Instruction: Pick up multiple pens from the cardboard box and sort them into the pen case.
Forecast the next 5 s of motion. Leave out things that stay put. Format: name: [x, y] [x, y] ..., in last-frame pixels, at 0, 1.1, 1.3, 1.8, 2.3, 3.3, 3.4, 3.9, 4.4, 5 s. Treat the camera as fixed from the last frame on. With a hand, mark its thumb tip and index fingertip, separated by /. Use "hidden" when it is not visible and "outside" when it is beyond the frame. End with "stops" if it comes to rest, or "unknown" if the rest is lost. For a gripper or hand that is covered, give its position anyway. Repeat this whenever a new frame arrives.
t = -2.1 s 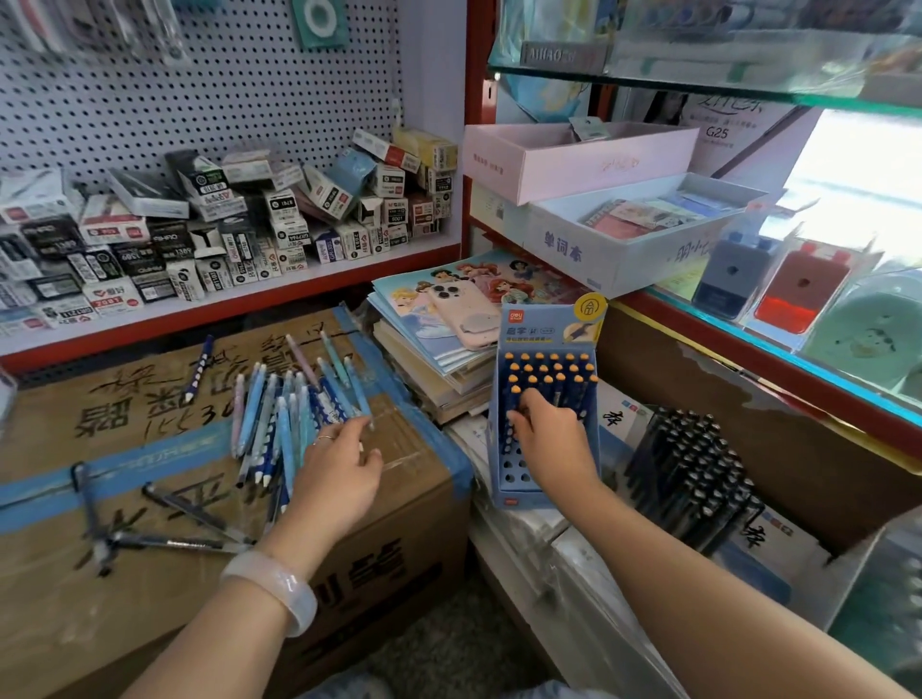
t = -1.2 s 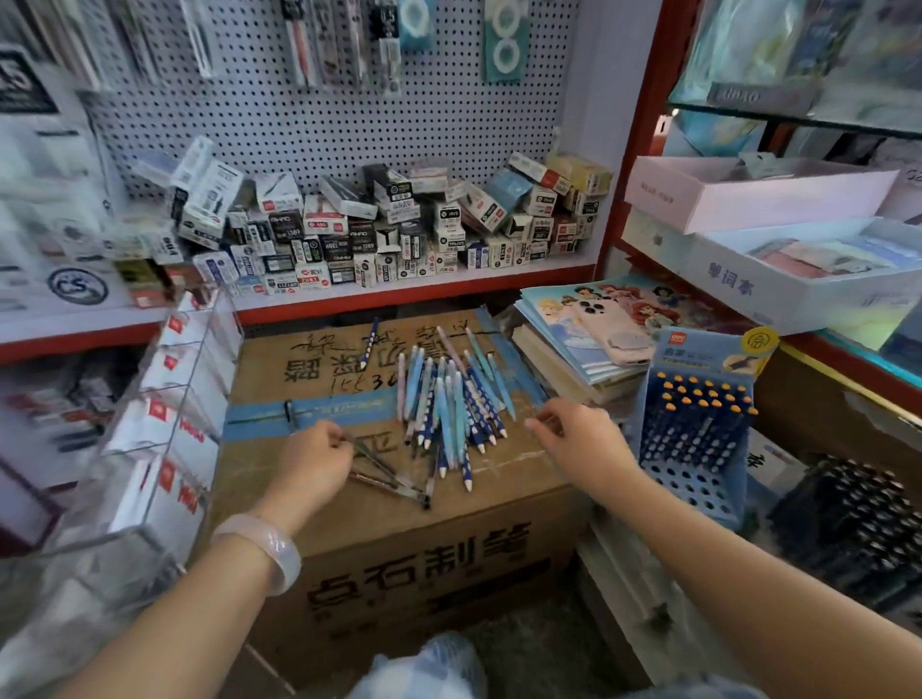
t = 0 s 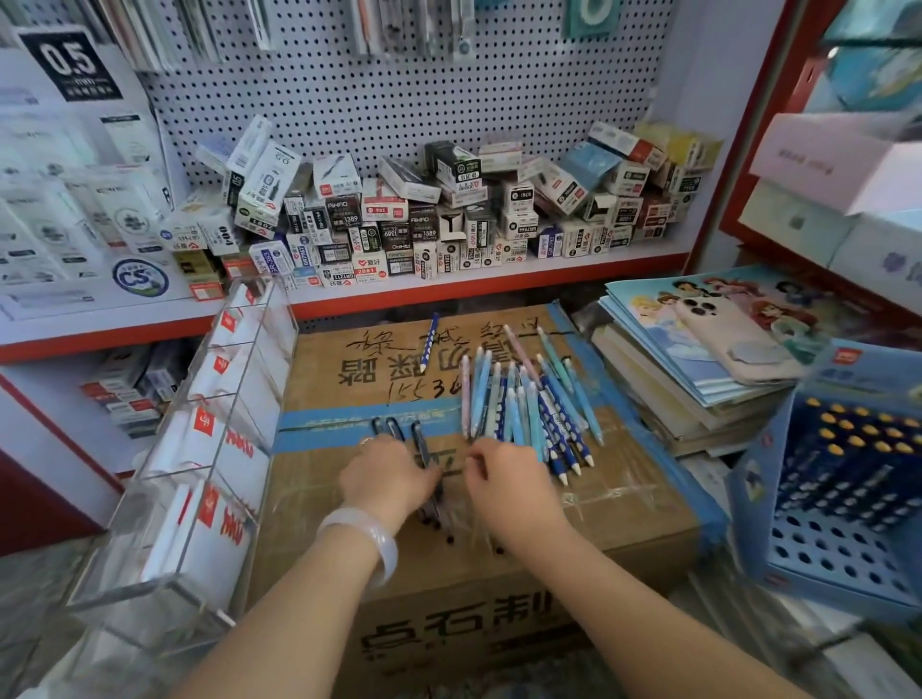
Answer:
bunch of black and pastel pens: [418, 468] [476, 404] [470, 409] [451, 379] [620, 471] outside outside outside outside outside
pale pink pen: hidden hidden hidden hidden [675, 424] hidden hidden hidden hidden outside
left hand: [437, 452]/[400, 461] [495, 396]/[473, 396] [488, 400]/[451, 394] [471, 369]/[469, 379] [654, 446]/[660, 457] outside outside outside outside outside
right hand: [468, 451]/[468, 462] [601, 401]/[582, 412] [603, 401]/[586, 411] [606, 402]/[583, 408] [650, 397]/[644, 432] unknown

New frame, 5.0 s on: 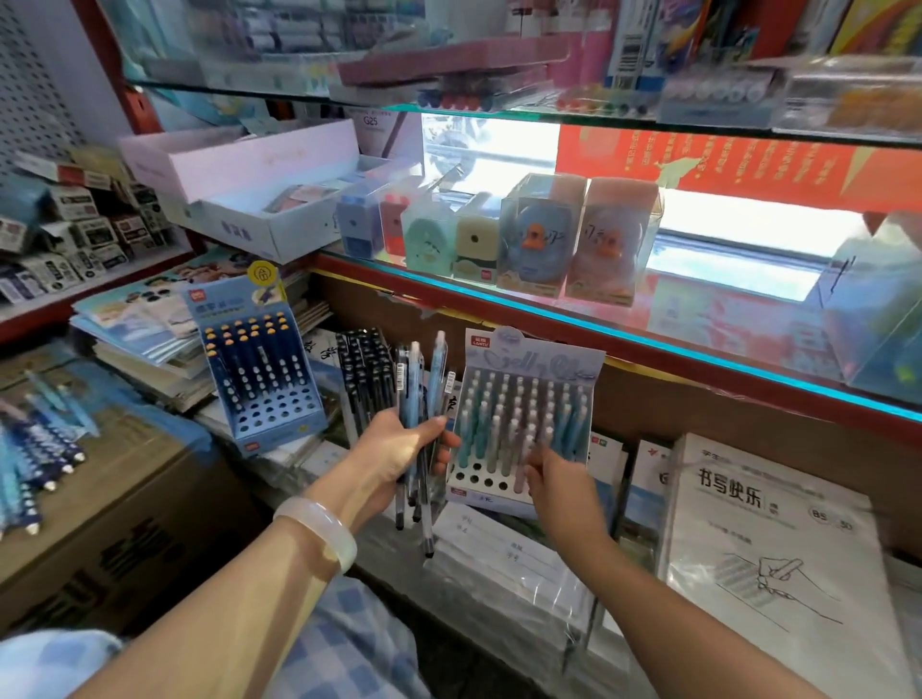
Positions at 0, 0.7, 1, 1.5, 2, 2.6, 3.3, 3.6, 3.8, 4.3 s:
bunch of black and pastel pens: [419, 432] [354, 416] [265, 421] [256, 428] [267, 427] [303, 421] [424, 445] stops
black gel pen: hidden [406, 398] [403, 365] [380, 392] [369, 408] hidden hidden hidden hidden hidden
light blue pen: [435, 382] [384, 364] [284, 379] [280, 382] [299, 379] [353, 379] [581, 392] [577, 423] [569, 429] [559, 443]
light blue pen: [413, 389] [358, 375] [263, 389] [253, 393] [261, 392] [316, 382] [454, 399] [459, 406] [451, 407] [455, 416]
left hand: [443, 420]/[450, 423] [383, 401]/[389, 402] [292, 400]/[304, 415] [274, 408]/[278, 410] [289, 411]/[289, 407] [339, 404]/[338, 400] [466, 392]/[446, 425] [451, 402]/[455, 423] [438, 408]/[446, 423] [442, 422]/[449, 424]
right hand: [534, 462]/[528, 465] [430, 357]/[423, 368] [422, 326]/[419, 331] [373, 363]/[380, 372] [363, 392]/[375, 399] [369, 341]/[364, 355] [586, 341]/[597, 343] [579, 400]/[583, 397] [570, 406]/[577, 400] [560, 429]/[569, 438]

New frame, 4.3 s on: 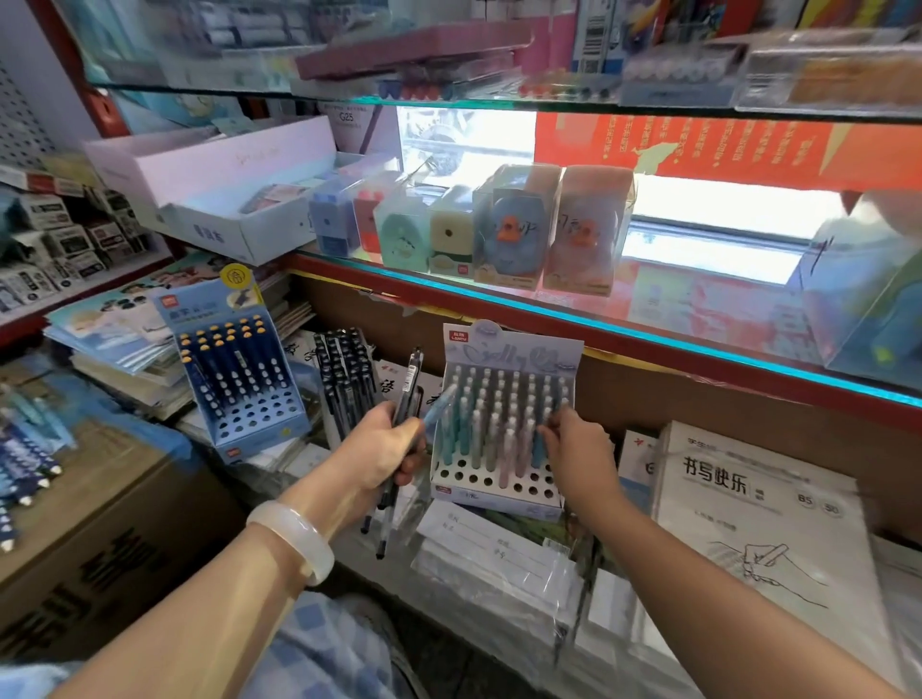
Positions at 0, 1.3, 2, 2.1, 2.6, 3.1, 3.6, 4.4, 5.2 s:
bunch of black and pastel pens: [401, 444] [381, 428] [400, 436] [400, 436] [410, 435] [321, 429] [240, 411] [264, 419] [223, 443]
light blue pen: [432, 414] [583, 390] [558, 438] [556, 437] hidden hidden hidden hidden hidden
black gel pen: hidden hidden hidden hidden hidden [344, 406] [368, 391] [359, 400] hidden
left hand: [419, 420]/[426, 423] [398, 397]/[404, 400] [416, 407]/[432, 405] [417, 409]/[428, 414] [428, 421]/[445, 416] [338, 414]/[358, 409] [258, 392]/[276, 389] [280, 404]/[293, 401] [239, 409]/[260, 407]
right hand: [542, 423]/[551, 431] [623, 355]/[621, 357] [565, 426]/[568, 428] [564, 425]/[567, 427] [458, 391]/[451, 394] [353, 373]/[352, 383] [373, 366]/[375, 370] [349, 367]/[361, 349] [379, 348]/[382, 351]

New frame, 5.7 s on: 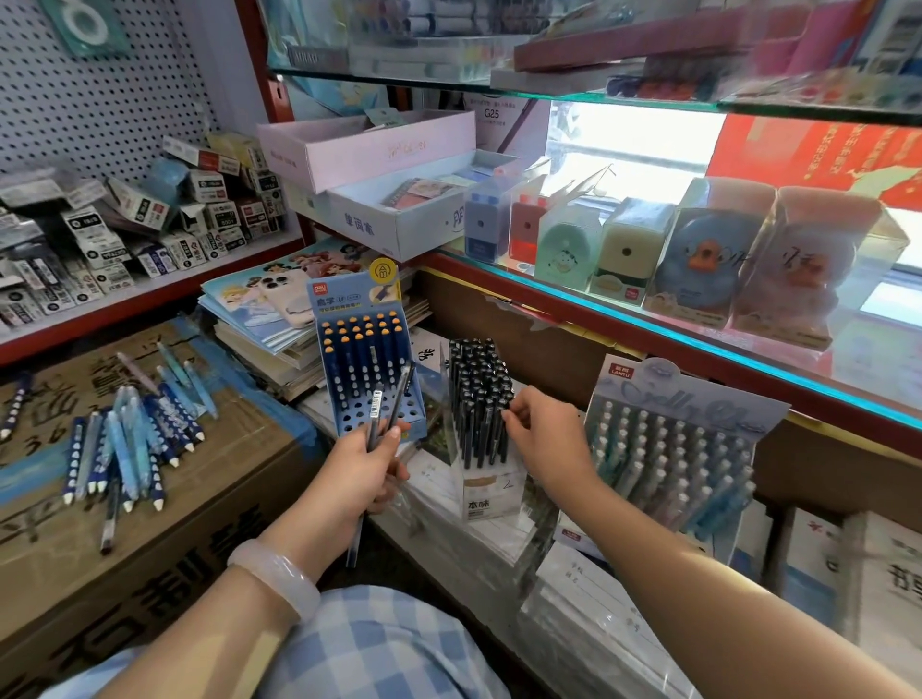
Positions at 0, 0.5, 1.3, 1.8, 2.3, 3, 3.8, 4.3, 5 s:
bunch of black and pastel pens: [375, 454] [395, 449] hidden hidden hidden hidden hidden hidden hidden
black gel pen: [396, 401] [423, 393] [507, 382] [492, 429] [490, 429] hidden hidden hidden hidden
black gel pen: [364, 473] [383, 468] [363, 464] [348, 459] [393, 458] [455, 437] [502, 427] [491, 434] hidden
left hand: [394, 424]/[412, 421] [415, 428]/[427, 430] [394, 414]/[407, 451] [380, 430]/[381, 441] [397, 428]/[424, 426] [436, 428]/[456, 433] [342, 445]/[345, 423] [344, 446]/[338, 418] [74, 505]/[67, 485]
right hand: [505, 406]/[509, 413] [502, 386]/[503, 393] [530, 335]/[531, 333] [486, 405]/[489, 410] [479, 404]/[480, 401] [486, 375]/[479, 382] [499, 390]/[504, 401] [481, 413]/[490, 405] [153, 428]/[176, 415]

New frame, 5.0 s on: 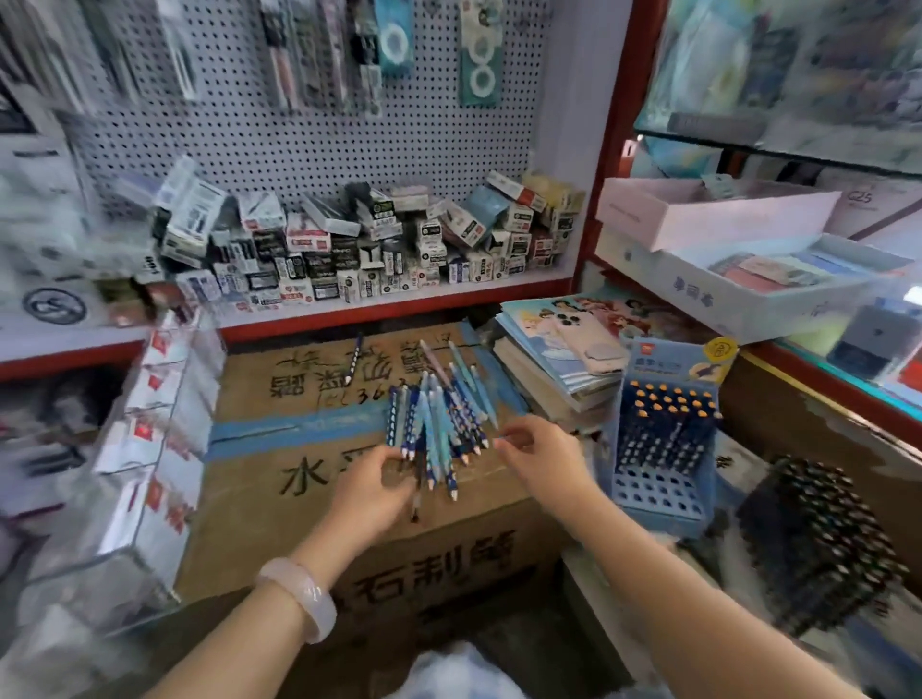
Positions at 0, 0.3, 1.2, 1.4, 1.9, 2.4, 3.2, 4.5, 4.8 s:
bunch of blue pens and pencils: [415, 429] [415, 429] [386, 436] [378, 435] [389, 426] [535, 437] [567, 413] [605, 443] [609, 455]
navy dotted pencil: hidden hidden hidden hidden hidden [580, 399] [723, 410] hidden hidden
clear black-capped pen: [418, 490] [418, 490] [381, 479] [368, 482] [374, 473] [381, 464] stops
left hand: [414, 473]/[406, 451] [414, 436]/[392, 418] [403, 415]/[391, 418] [390, 415]/[376, 417] [408, 399]/[407, 409] [557, 406]/[558, 398] [574, 385]/[575, 391] [630, 423]/[645, 421] [640, 438]/[656, 430]
right hand: [492, 435]/[501, 428] [461, 422]/[465, 415] [470, 408]/[465, 406] [471, 410]/[466, 409] [486, 410]/[477, 409] [576, 390]/[573, 410] [753, 392]/[738, 398] [639, 397]/[628, 406] [636, 409]/[630, 423]

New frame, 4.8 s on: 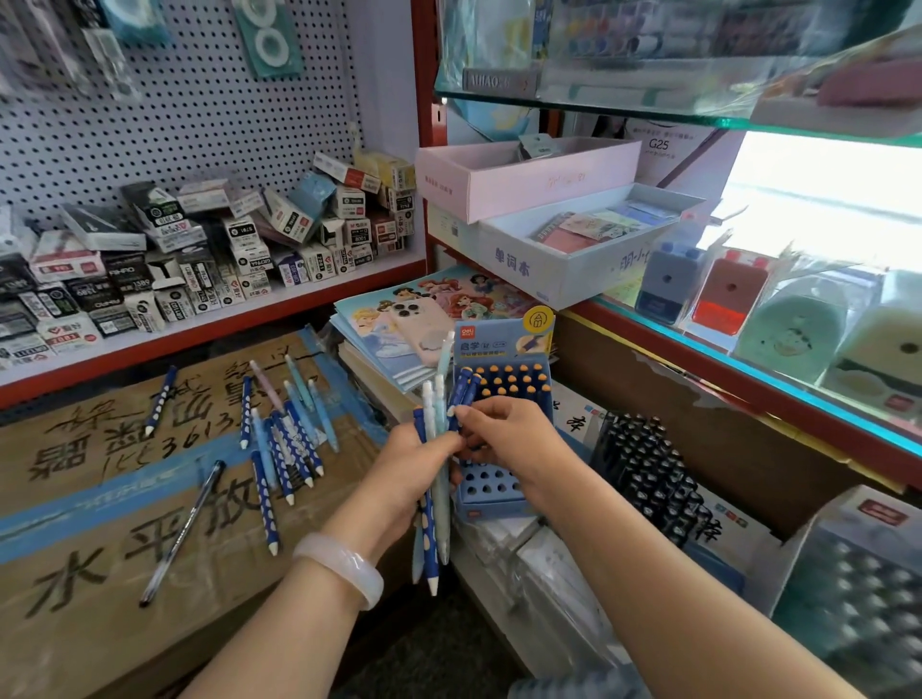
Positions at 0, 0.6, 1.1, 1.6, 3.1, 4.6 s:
bunch of blue pens and pencils: [435, 461] [375, 452] [400, 438] [428, 446] [804, 561] [774, 633]
navy dotted pencil: [462, 404] [515, 392] [519, 418] [500, 426] hidden hidden
left hand: [463, 436]/[476, 424] [374, 416]/[378, 417] [417, 406]/[423, 406] [447, 412]/[454, 404] [848, 517]/[853, 513] [819, 602]/[821, 596]
right hand: [454, 405]/[453, 420] [531, 362]/[528, 363] [515, 400]/[524, 406] [495, 424]/[511, 428] outside [910, 694]/[920, 679]

